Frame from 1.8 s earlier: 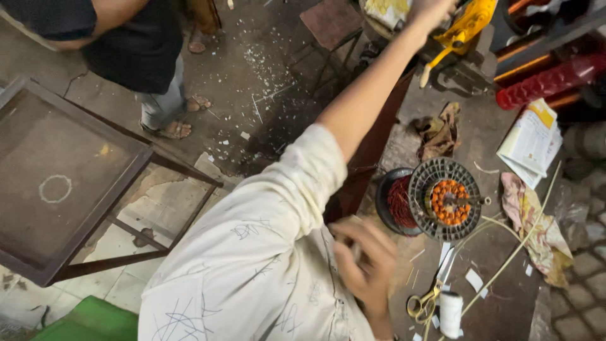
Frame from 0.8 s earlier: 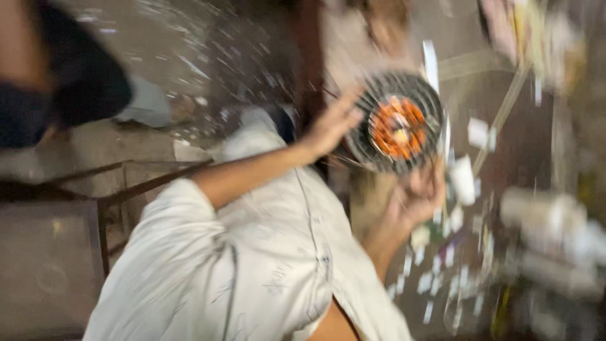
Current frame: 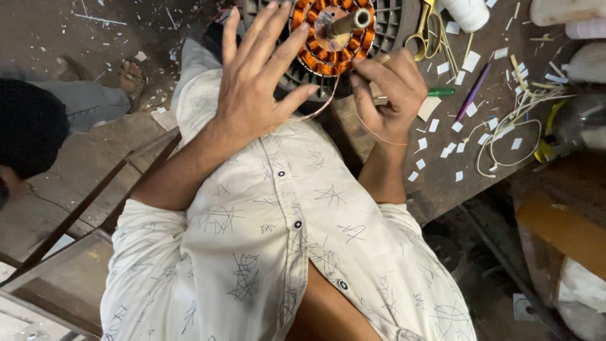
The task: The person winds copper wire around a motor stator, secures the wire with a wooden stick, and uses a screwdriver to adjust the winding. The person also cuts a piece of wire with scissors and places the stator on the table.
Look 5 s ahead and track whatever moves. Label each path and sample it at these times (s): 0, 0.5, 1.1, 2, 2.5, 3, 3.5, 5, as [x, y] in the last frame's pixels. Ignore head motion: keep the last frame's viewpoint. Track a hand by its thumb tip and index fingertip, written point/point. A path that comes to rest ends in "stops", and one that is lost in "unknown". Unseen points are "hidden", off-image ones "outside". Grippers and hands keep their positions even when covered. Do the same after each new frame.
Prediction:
copper-wound motor stator: [331, 33] [339, 25] [342, 21] [350, 54] stops
short pale yellow stick-like sleeve: [381, 60] [375, 59] [416, 23] [507, 54] [409, 71] [409, 81] [410, 89] hidden
left hand: [312, 90]/[303, 29] [303, 71]/[306, 28] [290, 120]/[321, 109] [363, 90]/[360, 90] [358, 96]/[358, 94] [359, 99]/[360, 98] [359, 99]/[359, 100] [355, 84]/[350, 72]
right hand: [356, 79]/[359, 62] [355, 78]/[354, 69] [375, 53]/[382, 48] [472, 81]/[476, 67] [407, 82]/[421, 35] [407, 90]/[421, 45] [400, 93]/[426, 56] [400, 53]/[405, 38]

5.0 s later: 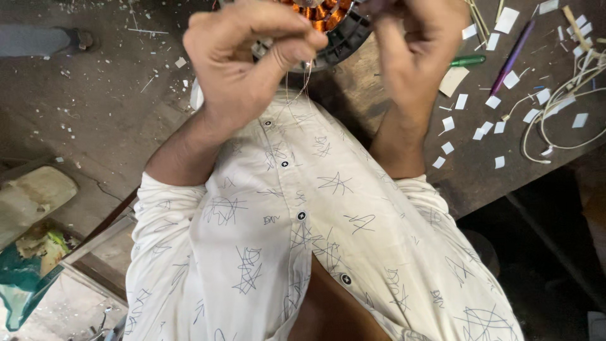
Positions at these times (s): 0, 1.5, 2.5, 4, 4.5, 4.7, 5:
short pale yellow stick-like sleeve: hidden [424, 14] [400, 28] [409, 38] [410, 28] [410, 29] [405, 30]
left hand: [315, 41]/[306, 27] [346, 39]/[345, 39] [345, 57]/[346, 60] [352, 55]/[358, 51] [356, 55]/[358, 51] [356, 51]/[360, 47] [359, 50]/[362, 41]
right hand: [381, 3]/outside [387, 35]/[398, 24] [402, 34]/outside [404, 41]/[441, 5] [403, 34]/outside [402, 33]/outside [397, 29]/[436, 0]

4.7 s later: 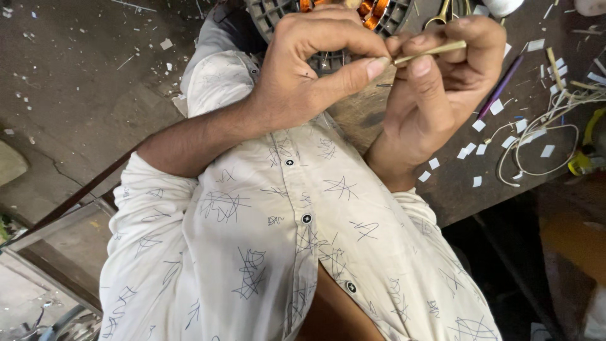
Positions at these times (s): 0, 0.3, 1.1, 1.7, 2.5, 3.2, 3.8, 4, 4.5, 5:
copper-wound motor stator: [345, 5] [345, 5] [345, 5] [345, 5] [345, 5] [345, 5] [345, 5] [345, 5] [345, 5] [385, 18]
short pale yellow stick-like sleeve: [430, 52] [427, 53] [436, 26] [446, 21] [417, 16] [409, 14] [394, 25] [380, 34] hidden hidden
short pale yellow stick-like sleeve: hidden hidden hidden hidden hidden hidden [435, 17] [442, 23] [383, 31] hidden
left hand: [376, 65]/[381, 62] [380, 65]/[384, 56] [377, 40]/[374, 26] [384, 45]/[392, 31] [378, 41]/[379, 24] [373, 42]/[378, 25] [369, 35]/[368, 24] [361, 38]/[364, 28] [336, 32]/[339, 22] [342, 29]/[334, 24]
right hand: [423, 55]/[458, 25] [421, 51]/[461, 30] [425, 26]/outside [435, 20]/outside [410, 13]/outside [400, 15]/outside [409, 22]/outside [422, 27]/outside [365, 36]/[378, 30] [417, 19]/[434, 22]

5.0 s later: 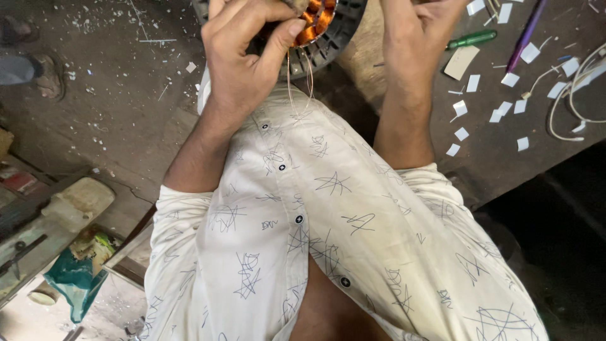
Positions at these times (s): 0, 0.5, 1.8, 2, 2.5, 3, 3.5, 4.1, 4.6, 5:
copper-wound motor stator: [295, 11] [278, 14] outside outside outside outside outside outside stops
left hand: [301, 19]/[290, 17] [294, 54]/[286, 32] outside outside outside outside outside [293, 31]/[298, 16] [300, 20]/[302, 13] [293, 15]/[293, 8]
right hand: outside [310, 35]/[313, 17] outside outside outside outside outside outside outside outside

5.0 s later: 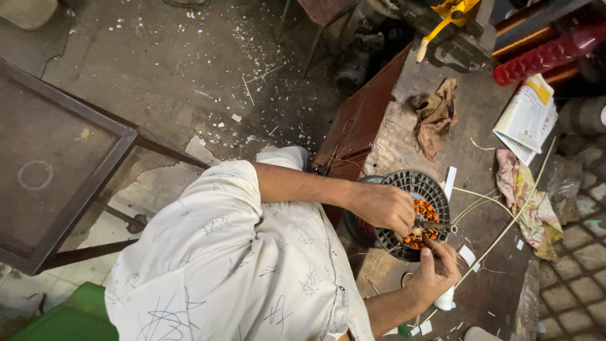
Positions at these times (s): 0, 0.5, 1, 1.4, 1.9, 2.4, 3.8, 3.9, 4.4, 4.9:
copper-wound motor stator: [417, 224] [418, 226] [434, 236] [421, 252] stops
left hand: [398, 235]/[401, 233] [400, 239]/[406, 238] [394, 242]/[399, 244] [386, 262]/[399, 257] [388, 259]/[388, 257] [392, 266]/[388, 263] [392, 267]/[392, 267] stops
right hand: [422, 250]/[431, 241] [395, 256]/[403, 254] [379, 238]/[395, 238] [390, 266]/[400, 266] [421, 318]/[427, 324] [417, 284]/[437, 276] [417, 293]/[426, 290] [417, 292]/[426, 290] [419, 292]/[429, 294] [419, 292]/[427, 289]

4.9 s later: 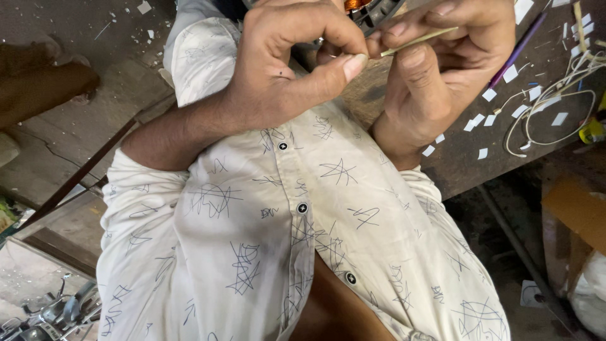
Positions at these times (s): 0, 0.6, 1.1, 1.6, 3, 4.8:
copper-wound motor stator: [350, 3] [350, 3] [350, 3] [350, 3] [350, 3] outside
short pale yellow stick-like sleeve: [419, 41] [412, 49] [395, 53] [437, 29] hidden hidden
green-handled screwdriver: [484, 57] [484, 57] [484, 57] [484, 57] [484, 57] [465, 58]
left hand: [353, 58]/[351, 60] [357, 61]/[355, 63] [369, 71]/[361, 49] [368, 36]/[368, 19] [339, 20]/outside [323, 8]/outside
right hand: [417, 49]/[439, 14] [410, 56]/[440, 24] [398, 51]/[407, 41] [416, 32]/[439, 20] [390, 37]/[375, 28] [473, 72]/[485, 57]

